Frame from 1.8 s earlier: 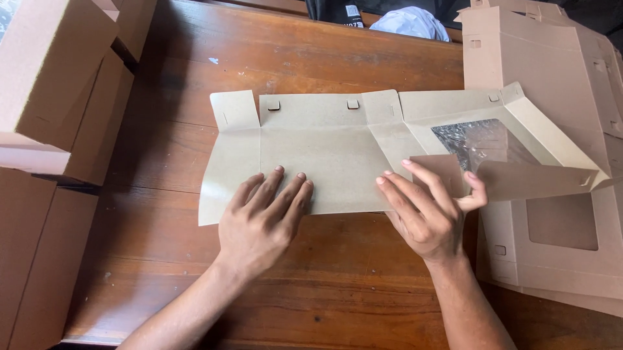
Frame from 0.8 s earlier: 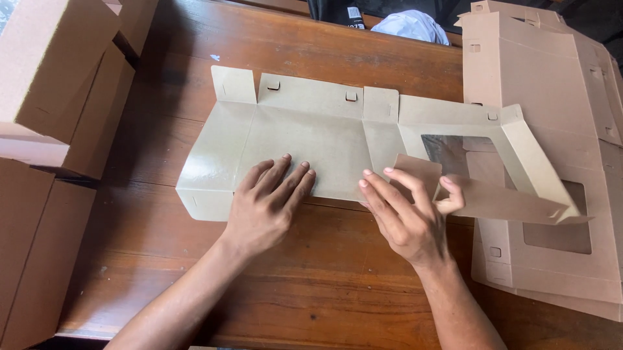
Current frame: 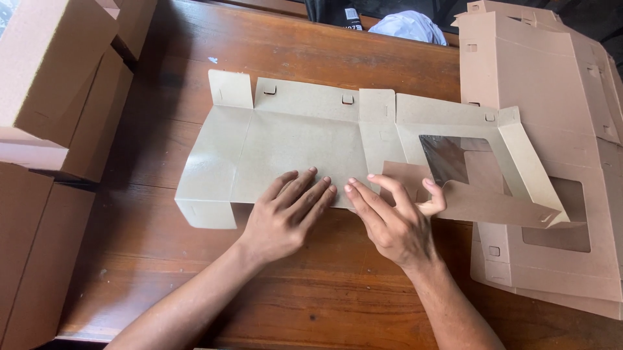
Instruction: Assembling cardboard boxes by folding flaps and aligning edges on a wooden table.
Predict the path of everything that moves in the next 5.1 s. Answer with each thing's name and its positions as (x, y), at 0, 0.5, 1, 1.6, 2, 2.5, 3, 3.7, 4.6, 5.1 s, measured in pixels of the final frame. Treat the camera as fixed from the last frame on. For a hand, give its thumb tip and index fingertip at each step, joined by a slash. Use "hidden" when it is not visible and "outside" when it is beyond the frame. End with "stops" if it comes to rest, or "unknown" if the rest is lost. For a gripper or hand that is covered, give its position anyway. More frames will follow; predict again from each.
unfolded cardboard box with clear window and glossy inside: (365, 159) (360, 160) (367, 159) (384, 161) (400, 164) (408, 165) (409, 166) (414, 164) (398, 164) (382, 164)
left hand: (321, 199)/(334, 190) (326, 204)/(333, 202) (306, 191)/(315, 186) (305, 188)/(315, 178) (321, 199)/(331, 192) (306, 193)/(313, 187) (305, 187)/(302, 180) (304, 186)/(302, 175) (294, 179)/(298, 175) (303, 189)/(313, 177)
right hand: (356, 202)/(346, 187) (358, 200)/(349, 185) (355, 204)/(354, 184) (363, 200)/(357, 186) (353, 207)/(343, 189) (370, 194)/(360, 182) (368, 197)/(366, 181) (385, 190)/(377, 181) (371, 198)/(366, 184) (370, 198)/(357, 190)

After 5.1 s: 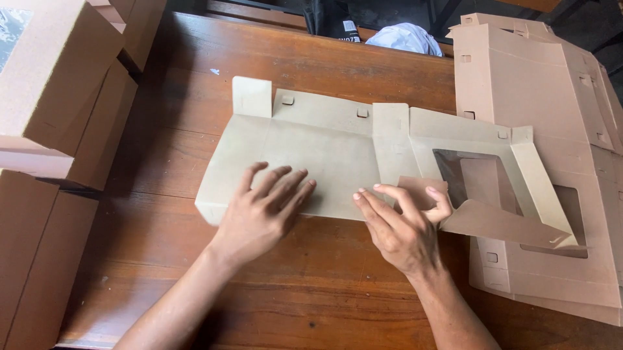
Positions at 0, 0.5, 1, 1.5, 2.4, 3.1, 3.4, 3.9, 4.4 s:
unfolded cardboard box with clear window and glossy inside: (379, 172) (355, 159) (347, 162) (334, 161) (341, 170) (329, 170) (328, 167) (313, 156) (306, 141)
left hand: (302, 197)/(311, 185) (272, 181)/(285, 167) (320, 202)/(325, 187) (301, 181)/(307, 175) (317, 213)/(329, 197) (335, 215)/(342, 206) (336, 220)/(346, 214) (327, 202)/(335, 194) (334, 181)/(335, 180)
right hand: (368, 205)/(355, 197) (378, 208)/(409, 158) (366, 203)/(399, 171) (353, 273)/(364, 236) (372, 191)/(365, 195) (364, 203)/(353, 199) (359, 213)/(348, 201) (390, 208)/(421, 164) (386, 209)/(400, 177)

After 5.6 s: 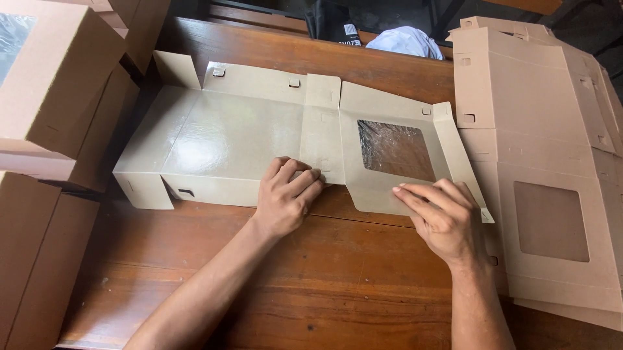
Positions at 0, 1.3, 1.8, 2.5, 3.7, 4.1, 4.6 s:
left hand: (322, 181)/(319, 186) (322, 175)/(303, 184) (315, 179)/(310, 186) (331, 182)/(328, 184) (341, 180)/(335, 184) (342, 183)/(336, 189) (321, 173)/(319, 175)
right hand: (406, 193)/(397, 190) (417, 189)/(402, 185) (417, 191)/(400, 186) (423, 191)/(404, 181) (423, 197)/(393, 182) (420, 199)/(394, 185) (435, 195)/(406, 178)

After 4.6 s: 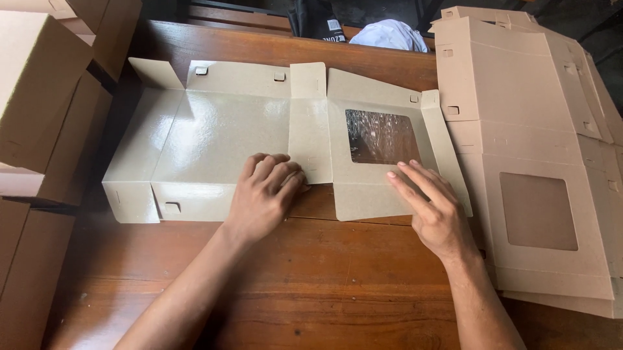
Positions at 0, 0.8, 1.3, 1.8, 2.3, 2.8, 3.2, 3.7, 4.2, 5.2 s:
unfolded cardboard box with clear window and glossy inside: (292, 138) (290, 140) (289, 140) (289, 145) (293, 152) (285, 159) (285, 158) (286, 157) (286, 164) (280, 189)
left hand: (301, 174)/(299, 177) (288, 168)/(286, 182) (285, 169)/(283, 181) (329, 198)/(331, 169) (324, 212)/(338, 182) (338, 269)/(364, 181) (316, 264)/(360, 182) (319, 226)/(335, 201) (331, 212)/(338, 206) (340, 230)/(321, 240)
right hand: (420, 190)/(390, 175) (418, 189)/(393, 175) (419, 190)/(394, 174) (415, 191)/(395, 180) (420, 197)/(404, 185) (421, 193)/(400, 189) (419, 189)/(404, 186) (419, 196)/(396, 188) (401, 210)/(369, 196) (355, 280)/(368, 193)

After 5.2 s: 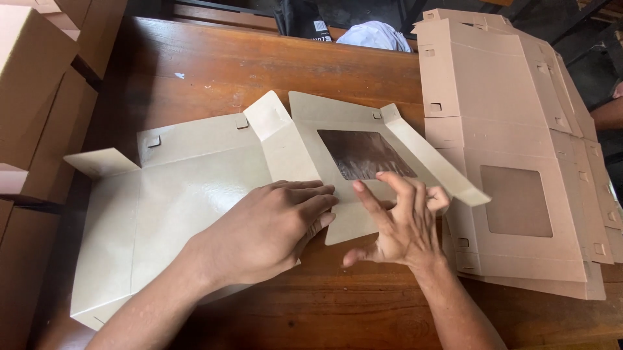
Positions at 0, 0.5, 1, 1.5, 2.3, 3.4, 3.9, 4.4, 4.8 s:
unfolded cardboard box with clear window and glossy inside: (273, 179) (280, 185) (271, 185) (257, 162) (256, 152) (262, 151) (268, 150) (270, 147) (281, 143)
left hand: (331, 216)/(312, 227) (319, 248)/(343, 230) (358, 242)/(348, 200) (316, 182)/(321, 176) (323, 182)/(329, 176) (336, 189)/(339, 182) (336, 189)/(338, 183) (331, 185)/(329, 177) (338, 188)/(332, 167)
right hand: (346, 269)/(357, 184) (374, 193)/(367, 186) (359, 190)/(358, 188) (358, 194)/(364, 169) (350, 189)/(348, 175) (350, 189)/(348, 171) (350, 188)/(348, 169) (348, 189)/(354, 164) (363, 183)/(363, 164)

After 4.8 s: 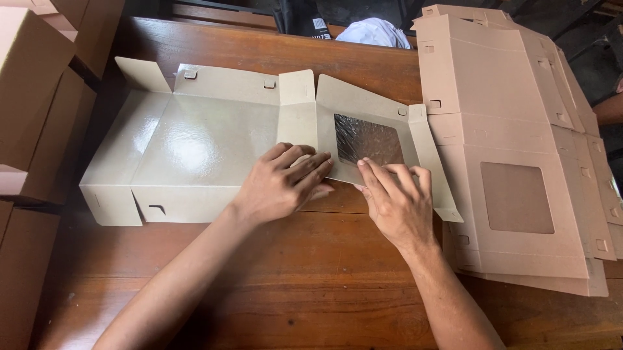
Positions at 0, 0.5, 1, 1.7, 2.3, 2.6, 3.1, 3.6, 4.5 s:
unfolded cardboard box with clear window and glossy inside: (279, 142) (263, 134) (263, 143) (258, 147) (260, 147) (257, 144) stops
left hand: (336, 186)/(330, 165) (311, 160)/(312, 155) (327, 175)/(328, 173) (331, 182)/(333, 181) (338, 188)/(340, 186) (337, 185)/(338, 184) (341, 190)/(339, 190) (336, 185)/(345, 179) (337, 182)/(345, 176)
right hand: (361, 181)/(362, 162) (377, 184)/(389, 162) (387, 185)/(385, 172) (365, 190)/(367, 174) (360, 189)/(356, 173) (373, 198)/(376, 179) (372, 200)/(383, 175) (379, 193)/(386, 172) (396, 195)/(402, 174)

